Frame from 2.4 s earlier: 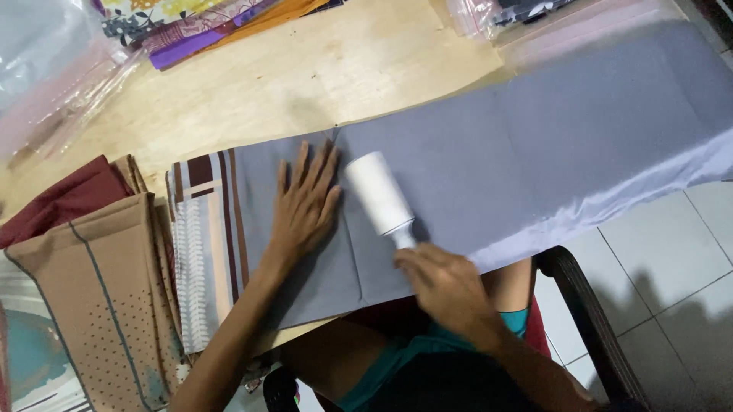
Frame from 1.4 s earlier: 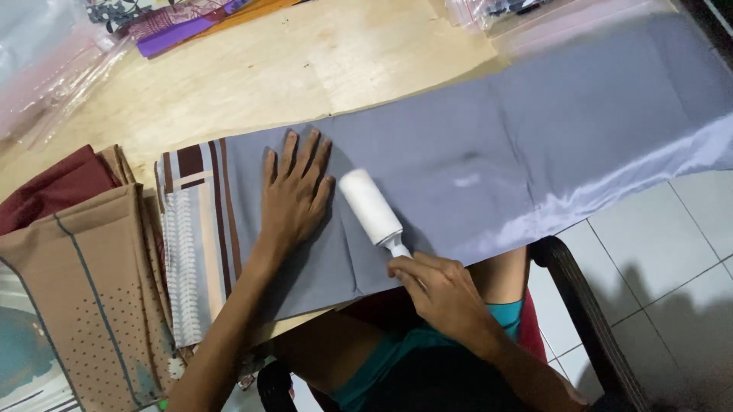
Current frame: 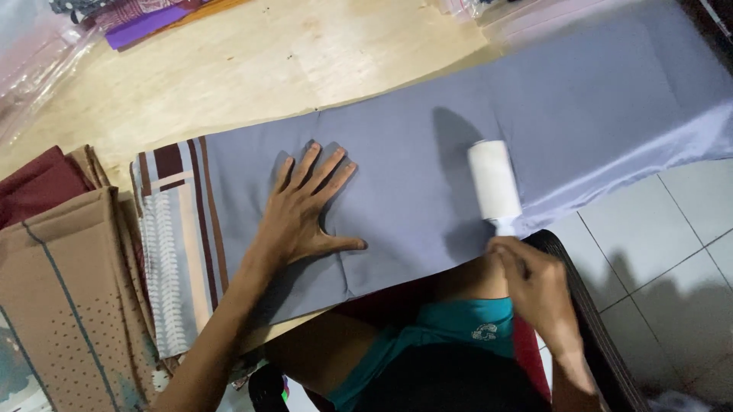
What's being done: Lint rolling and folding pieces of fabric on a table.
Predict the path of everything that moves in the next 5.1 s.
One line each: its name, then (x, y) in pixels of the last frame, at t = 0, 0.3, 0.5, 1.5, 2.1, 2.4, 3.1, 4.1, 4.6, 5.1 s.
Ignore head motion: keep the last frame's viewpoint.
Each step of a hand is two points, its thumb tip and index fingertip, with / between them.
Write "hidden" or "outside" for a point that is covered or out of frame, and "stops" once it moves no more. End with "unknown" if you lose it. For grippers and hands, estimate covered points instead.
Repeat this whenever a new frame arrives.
white lint roller: (495, 185) (489, 198) (397, 247) (479, 239) (442, 271) (360, 288) (587, 253) (196, 205) (212, 321) (277, 335)
left hand: (364, 249)/(353, 164) (365, 249)/(352, 164) (365, 247)/(355, 162) (363, 251)/(354, 166) (362, 234)/(352, 165) (334, 278)/(319, 227) (331, 287)/(308, 236) (186, 166)/(194, 156) (195, 178)/(195, 147) (195, 221)/(168, 185)
right hand: (501, 254)/(488, 248) (490, 285)/(472, 282) (430, 313)/(419, 309) (472, 287)/(460, 283) (442, 332)/(423, 329) (385, 358)/(368, 361) (543, 308)/(528, 298) (260, 220)/(247, 202) (277, 315)/(257, 311) (341, 371)/(330, 348)

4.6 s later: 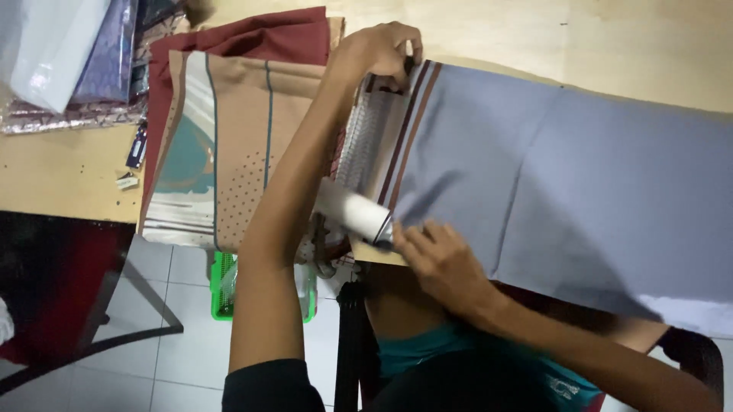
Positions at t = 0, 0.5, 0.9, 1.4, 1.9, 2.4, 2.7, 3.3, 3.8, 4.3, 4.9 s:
white lint roller: (357, 213) (404, 258) (483, 160) (482, 164) (480, 167) (500, 177) (500, 151) outside (331, 31) outside outside
grey fabric with patterned border: (550, 189) (550, 189) (550, 189) (550, 189) (550, 189) (550, 189) (560, 205) (575, 200) (561, 199) (561, 199) (559, 191)
left hand: (399, 89)/(415, 63) (393, 123)/(396, 81) (343, 142)/(331, 100) (301, 68)/(312, 69) outside (372, 188)/(347, 148) (352, 185)/(334, 173) (400, 210)/(401, 174) (425, 202)/(357, 145) (374, 162)/(360, 140) (357, 192)/(359, 142)
right hand: (409, 243)/(396, 228) (443, 323)/(444, 297) (500, 229)/(509, 210) (496, 231)/(504, 211) (495, 234)/(504, 214) (504, 254)/(519, 234) (517, 235)/(512, 204) (405, 61)/(417, 56) (378, 71)/(394, 63) (373, 43)/(390, 39) outside

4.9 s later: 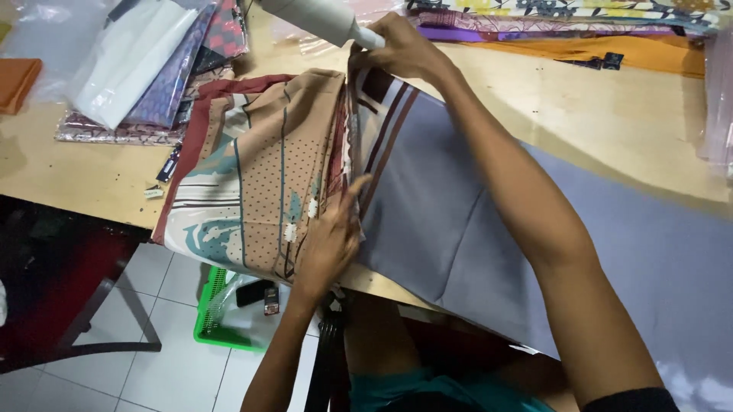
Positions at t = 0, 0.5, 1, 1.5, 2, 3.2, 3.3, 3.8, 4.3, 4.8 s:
white lint roller: (312, 14) (301, 33) (302, 36) (383, 39) (482, 94) (494, 126) (492, 124) (505, 121) stops
grey fabric with patterned border: (538, 246) (505, 239) (502, 245) (567, 265) (600, 276) stops
left hand: (353, 219)/(359, 176) (324, 219)/(317, 214) (312, 224)/(320, 223) (376, 253)/(393, 217) (451, 279)/(469, 265) (479, 278)/(483, 266) (477, 278)/(484, 269) (476, 277)/(487, 255) (493, 278)/(509, 261) (479, 280)/(493, 266)
right hand: (353, 65)/(361, 62) (340, 80)/(351, 77) (326, 88)/(339, 89) (413, 102)/(420, 97) (502, 150)/(506, 142) (500, 184)/(511, 175) (500, 185)/(512, 174) (509, 183)/(523, 177) stops

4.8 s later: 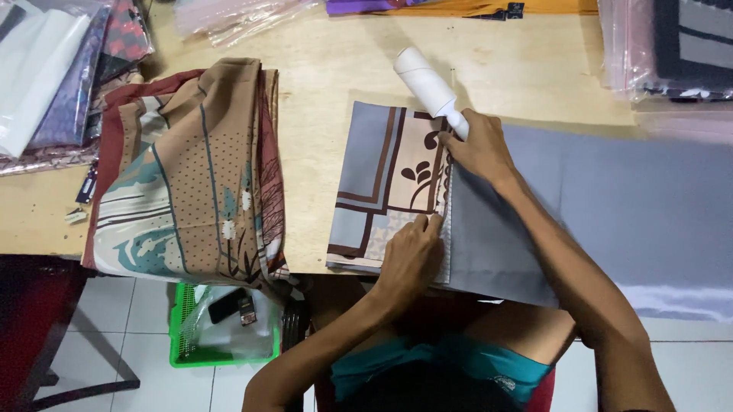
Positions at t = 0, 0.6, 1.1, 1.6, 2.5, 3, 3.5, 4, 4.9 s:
white lint roller: (426, 85) (419, 97) (409, 76) (428, 76) (377, 174) (376, 119) (393, 84) (371, 184) (380, 290)
left hand: (427, 244)/(437, 228) (446, 246)/(448, 229) (444, 246)/(452, 230) (461, 266)/(476, 236) (411, 304)/(420, 243) (411, 314)/(418, 244) (370, 254)/(374, 213) (403, 144)/(407, 137) (367, 192)/(378, 169)
right hand: (439, 139)/(454, 134) (445, 134)/(457, 136) (433, 119)/(440, 114) (453, 122)/(460, 115) (418, 179)/(417, 169) (413, 126)/(415, 117) (434, 115)/(435, 100) (410, 201)/(414, 188) (387, 355)/(376, 346)

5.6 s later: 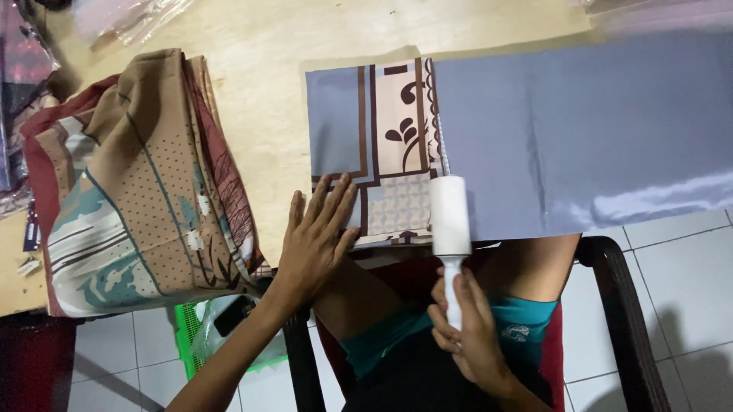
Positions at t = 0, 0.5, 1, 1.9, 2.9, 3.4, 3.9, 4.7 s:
white lint roller: (450, 222) (479, 104) (432, 155) (445, 60) (467, 127) (368, 83) (463, 44) (473, 57)
left hand: (359, 230)/(355, 185) (374, 130)/(372, 97) (443, 277)/(457, 221) (361, 105)/(383, 72) (372, 83)/(373, 52) (348, 98)/(337, 64) stops
right hand: (459, 277)/(437, 271) (516, 158)/(510, 143) (484, 161)/(470, 142) (493, 87)/(484, 66) (501, 192)/(509, 167) (383, 133)/(383, 129) (467, 92)/(472, 89) (479, 105)/(483, 103)

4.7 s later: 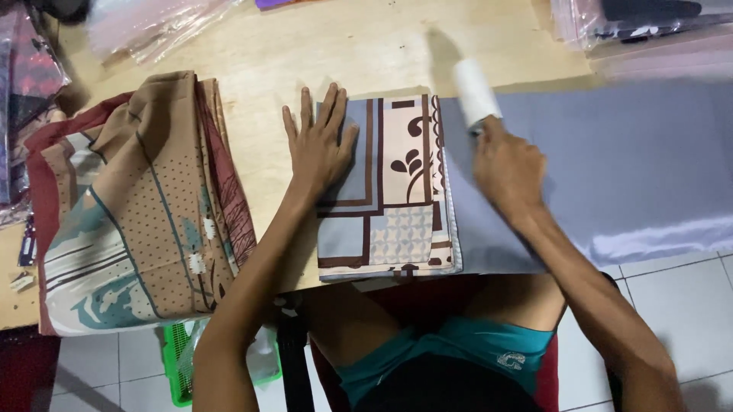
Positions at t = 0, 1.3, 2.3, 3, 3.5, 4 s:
white lint roller: (476, 96) (335, 161) (377, 196) (263, 68) (260, 98) (203, 89)
grey fabric with patterned border: (525, 181) (525, 181) (525, 181) (485, 189) (473, 189) (435, 190)
left hand: (356, 126)/(344, 91) (354, 134)/(365, 112) (338, 171)/(315, 136) (325, 242)/(314, 254) (314, 247)/(308, 263) (270, 246)/(272, 259)
right hand: (481, 141)/(485, 139) (376, 176)/(381, 175) (438, 220)/(422, 208) (320, 111)/(312, 95) (328, 116)/(307, 107) (283, 101)/(264, 94)

